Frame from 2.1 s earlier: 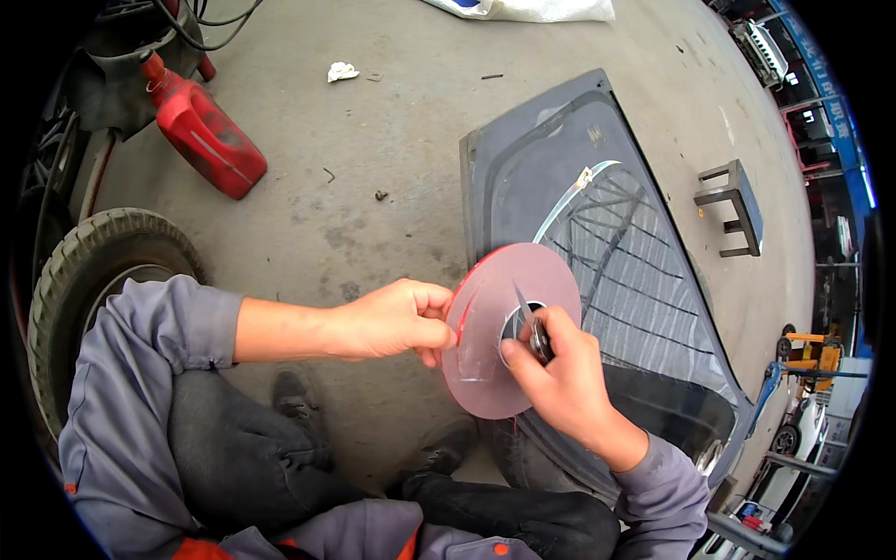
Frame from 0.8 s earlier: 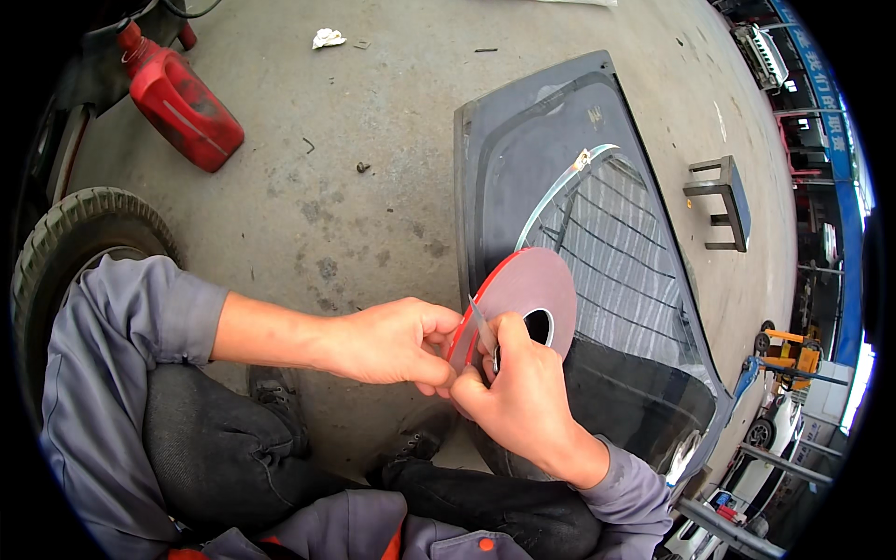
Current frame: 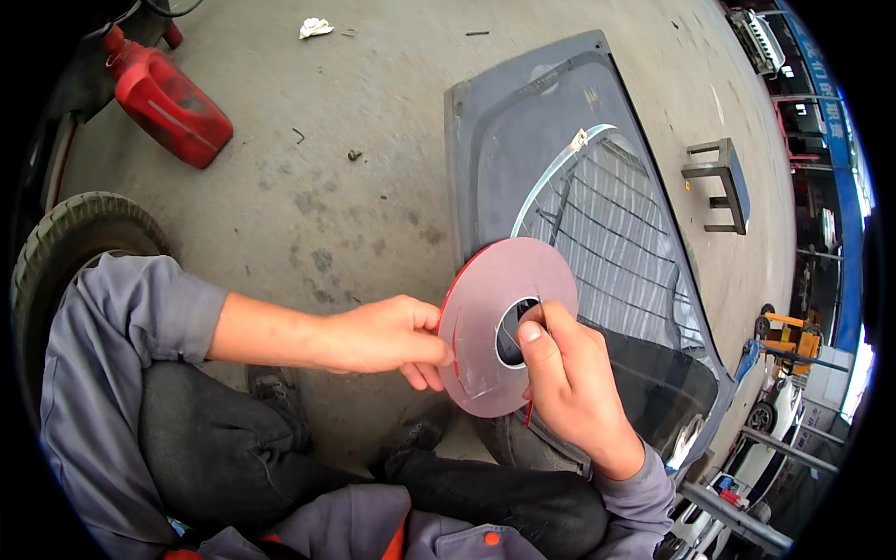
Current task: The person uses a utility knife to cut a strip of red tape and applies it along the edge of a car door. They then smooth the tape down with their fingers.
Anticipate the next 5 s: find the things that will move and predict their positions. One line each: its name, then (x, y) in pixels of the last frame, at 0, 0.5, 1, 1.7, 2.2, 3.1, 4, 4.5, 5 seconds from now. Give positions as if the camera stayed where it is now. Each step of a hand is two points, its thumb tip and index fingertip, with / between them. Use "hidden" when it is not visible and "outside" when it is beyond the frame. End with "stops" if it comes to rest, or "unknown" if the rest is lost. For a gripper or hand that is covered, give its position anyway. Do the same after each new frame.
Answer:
roll of red double-sided tape: (507, 326) (512, 322) (511, 302) stops
black utility knife: (492, 356) (493, 371) (474, 354) (479, 380) (475, 382) (474, 382) (473, 383) (472, 383) hidden
right hand: (524, 337)/(529, 340) (472, 376)/(485, 367) (478, 372)/(491, 362) (479, 394)/(501, 405) (477, 398)/(498, 407) (479, 402)/(497, 409) (476, 406)/(497, 413) (480, 408)/(494, 408) (480, 419)/(495, 416)

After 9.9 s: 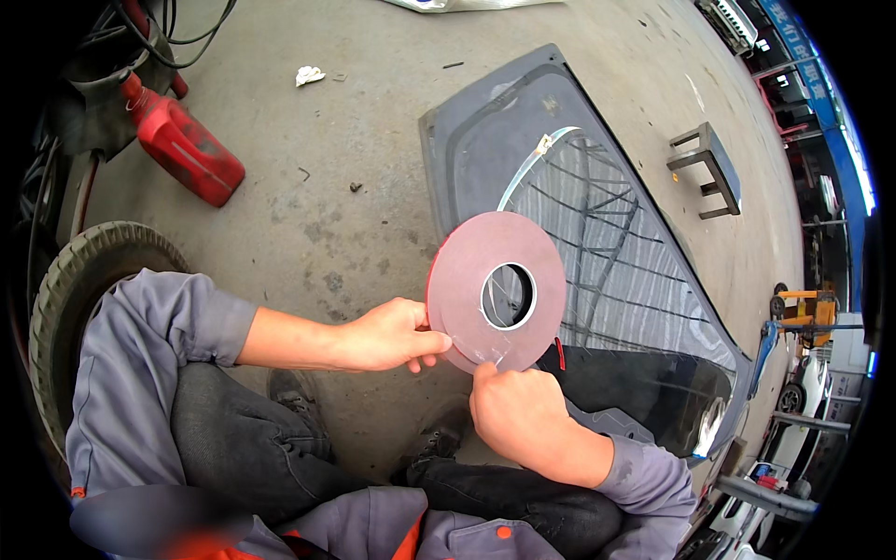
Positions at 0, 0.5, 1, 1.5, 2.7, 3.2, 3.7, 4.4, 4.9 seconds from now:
roll of red double-sided tape: (496, 294) (495, 293) (494, 294) (497, 294) (496, 295) (498, 294) (498, 292) (507, 303) (494, 313)
left hand: (449, 344)/(454, 346) (448, 346)/(453, 348) (448, 347)/(451, 351) (453, 348)/(456, 352) (451, 351)/(453, 357) (453, 351)/(454, 357) (458, 334)/(450, 343) (472, 354)/(464, 362) (451, 333)/(454, 342)
right hand: (488, 400)/(498, 392) (484, 394)/(493, 387) (479, 388)/(491, 385) (486, 395)/(496, 389) (476, 389)/(493, 389) (483, 391)/(492, 390) (490, 377)/(505, 379) (535, 286)/(544, 287) (590, 264)/(591, 263)

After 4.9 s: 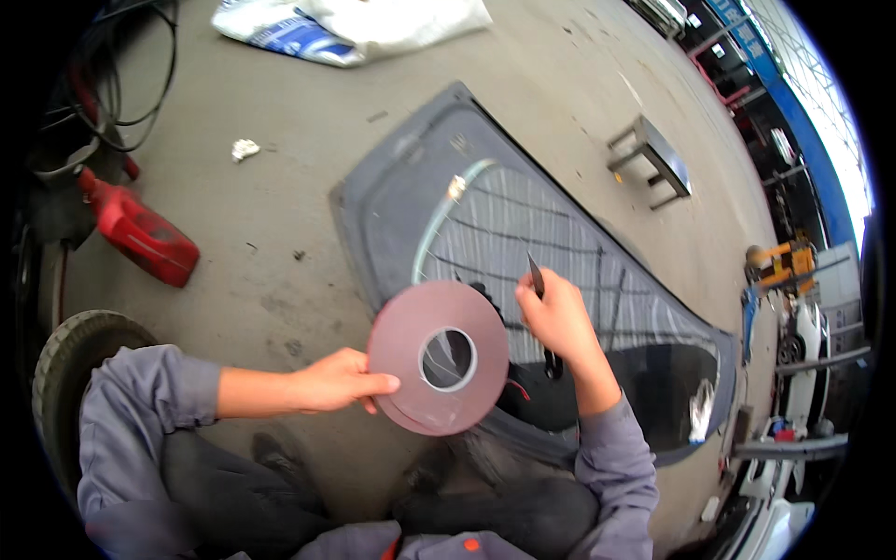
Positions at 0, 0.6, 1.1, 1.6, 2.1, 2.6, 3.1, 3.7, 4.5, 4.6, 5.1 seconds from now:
roll of red double-sided tape: (438, 357) (410, 305) (405, 312) (409, 312) (413, 309) (414, 308) (416, 307) (414, 306) (417, 308) (415, 309) (408, 312)
black utility knife: (545, 319) (512, 330) (520, 346) (400, 373) (393, 386) (389, 387) (383, 385) (386, 386) stops
short strip of red tape: hidden hidden (364, 407) (366, 389) (366, 385) stops
left hand: (396, 384)/(405, 391) (398, 242)/(395, 227) (349, 378)/(358, 360) (350, 396)/(353, 386) (350, 386)/(356, 376) (355, 369)/(359, 366) (365, 368)/(359, 375) (358, 354)/(364, 327) (358, 350)/(365, 335) (359, 351)/(363, 335) (364, 359)/(369, 337)
right hand: (524, 292)/(526, 291) (478, 321)/(483, 329) (489, 313)/(500, 313) (420, 385)/(431, 379) (424, 404)/(427, 400) (403, 399)/(423, 398) (399, 400)/(414, 399) (403, 399)/(417, 399) (412, 403)/(417, 403) (418, 411)/(424, 411) (423, 421)/(439, 423)

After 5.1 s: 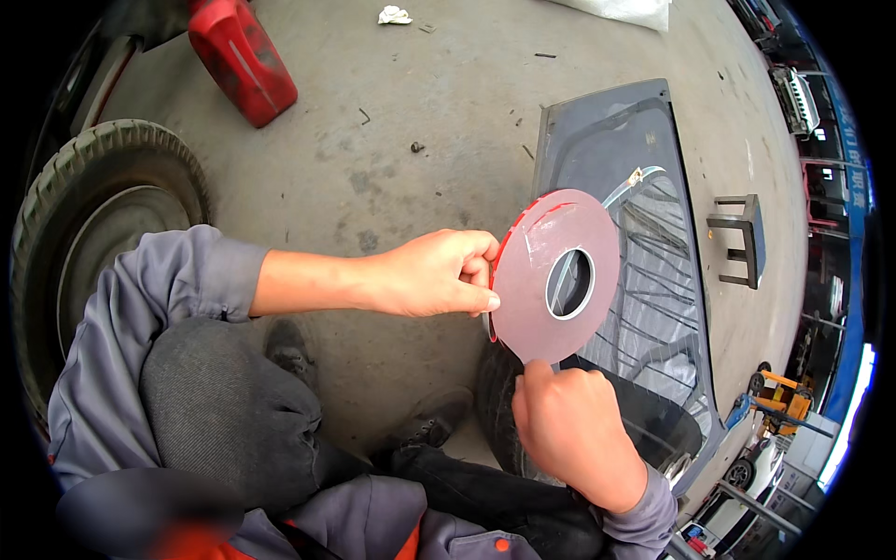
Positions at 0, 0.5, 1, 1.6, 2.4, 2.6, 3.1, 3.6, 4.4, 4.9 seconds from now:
roll of red double-sided tape: (554, 277) (565, 282) (564, 281) (569, 294) (567, 277) (567, 277) (567, 277) (567, 277) (558, 272) (567, 279)
black utility knife: (504, 350) (507, 355) (499, 357) (508, 367) (540, 400) (577, 365) (540, 346) (669, 275) (616, 423) (604, 428)
short strip of red tape: (491, 330) (501, 336) hidden hidden hidden hidden hidden (417, 297) stops
left hand: (497, 307)/(506, 283) (503, 312)/(515, 282) (500, 309)/(507, 284) (505, 310)/(510, 289) (477, 272)/(483, 247) (462, 264)/(461, 267) (412, 331)/(409, 318) (449, 228)/(462, 227) (494, 307)/(482, 318) (504, 317)/(498, 325)
right hand: (526, 399)/(545, 409) (518, 379)/(533, 386) (507, 384)/(523, 381) (515, 398)/(531, 397) (551, 433)/(568, 425) (581, 398)/(599, 397) (548, 377)/(564, 374) (647, 266)/(637, 249) (606, 417)/(613, 432) (595, 422)/(602, 439)

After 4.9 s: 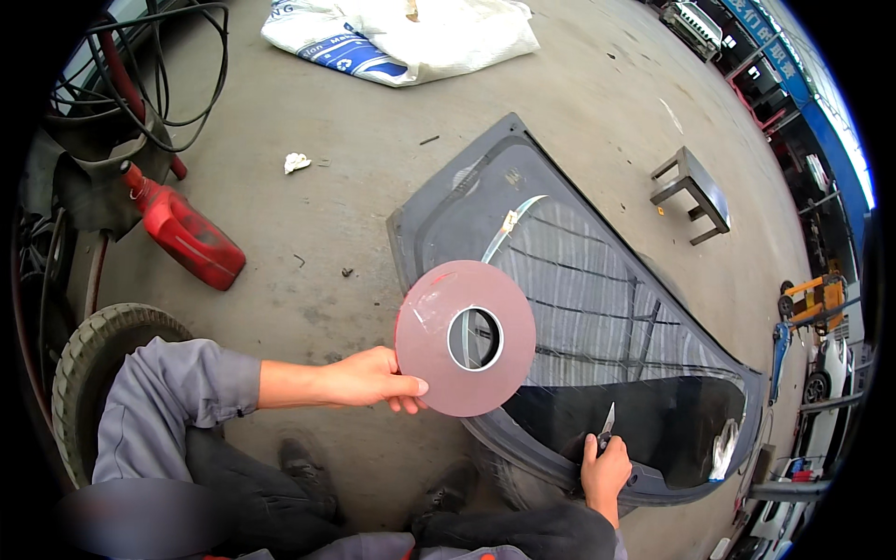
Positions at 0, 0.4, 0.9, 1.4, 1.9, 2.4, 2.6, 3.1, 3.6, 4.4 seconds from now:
roll of red double-sided tape: (465, 337) (472, 368) (531, 332) (545, 255) (552, 248) (551, 244) (547, 253) (545, 269) (527, 289) (519, 330)
left hand: (425, 387)/(431, 394) (429, 403)/(427, 406) (474, 302)/(451, 325) (424, 309)/(405, 334) (412, 262)/(403, 285) (415, 246)/(400, 268) (420, 273)/(403, 291) (399, 219)/(396, 234) (425, 232)/(436, 241) (446, 263)/(443, 271)
right hand: (591, 438)/(607, 449) (595, 432)/(614, 441) (593, 299)/(588, 282) (615, 227)/(603, 213) (606, 235)/(600, 221) (613, 238)/(606, 217) (612, 244)/(606, 223) (622, 262)/(614, 240) (581, 297)/(587, 278) (546, 341)/(551, 319)

